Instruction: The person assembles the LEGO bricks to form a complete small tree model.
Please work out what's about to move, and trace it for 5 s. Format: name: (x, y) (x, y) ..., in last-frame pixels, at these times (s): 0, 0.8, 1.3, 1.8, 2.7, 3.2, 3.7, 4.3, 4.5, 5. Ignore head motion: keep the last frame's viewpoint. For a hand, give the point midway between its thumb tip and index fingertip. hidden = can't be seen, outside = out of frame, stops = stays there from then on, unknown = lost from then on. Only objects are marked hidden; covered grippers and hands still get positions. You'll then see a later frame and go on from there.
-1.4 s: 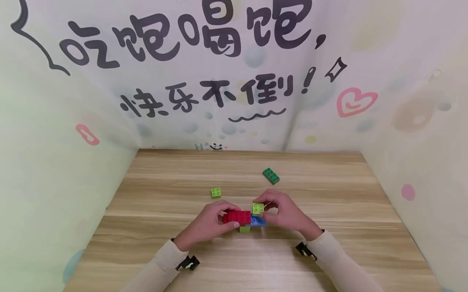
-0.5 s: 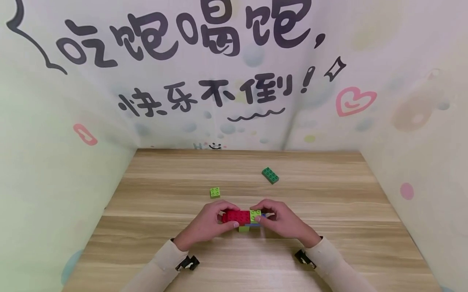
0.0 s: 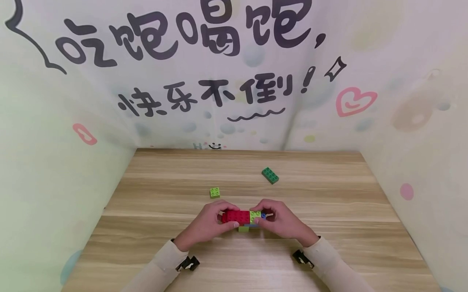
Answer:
dark green rectangular brick: (270, 175) (270, 175) (270, 175) (269, 174) (269, 173) (269, 175) (269, 176) (264, 180) (262, 181) (255, 188)
right hand: (251, 217) (254, 208) (259, 190) (264, 175) (268, 172) (269, 176) (268, 176) (263, 180) (261, 182) (254, 187)

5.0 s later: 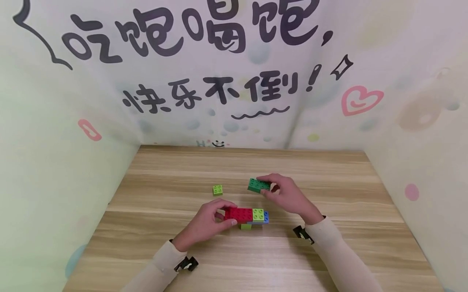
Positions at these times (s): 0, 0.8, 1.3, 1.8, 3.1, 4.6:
dark green rectangular brick: (259, 187) (251, 205) (248, 210) stops
left hand: (237, 214) (237, 215) (237, 214) (236, 215) (237, 215) (218, 191)
right hand: (258, 186) (249, 204) (245, 210) (246, 213) (245, 214) (253, 215)

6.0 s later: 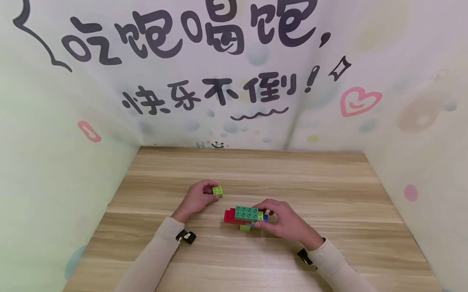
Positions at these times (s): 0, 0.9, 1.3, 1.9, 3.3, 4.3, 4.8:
lime green square brick: (217, 191) (219, 190) (225, 191) (237, 198) (246, 211) stops
left hand: (218, 192) (220, 191) (226, 192) (239, 198) (248, 212) (246, 211) (235, 214)

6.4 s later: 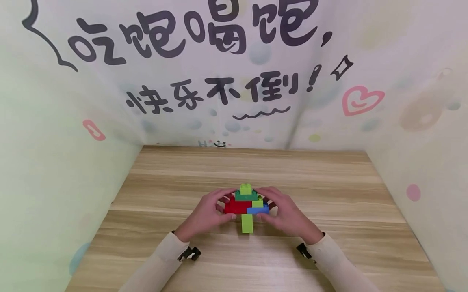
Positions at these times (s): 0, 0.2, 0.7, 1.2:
LEGO tree model with red and blue bricks: (246, 208) (248, 204) (248, 196) (247, 189)
lime green square brick: (257, 204) (258, 200) (259, 190) (257, 184)
dark green rectangular brick: (246, 197) (247, 193) (248, 184) (247, 178)
lime green square brick: (246, 189) (247, 186) (249, 177) (247, 171)
left hand: (236, 202) (238, 198) (238, 191) (239, 184)
right hand: (254, 203) (255, 198) (256, 190) (254, 184)

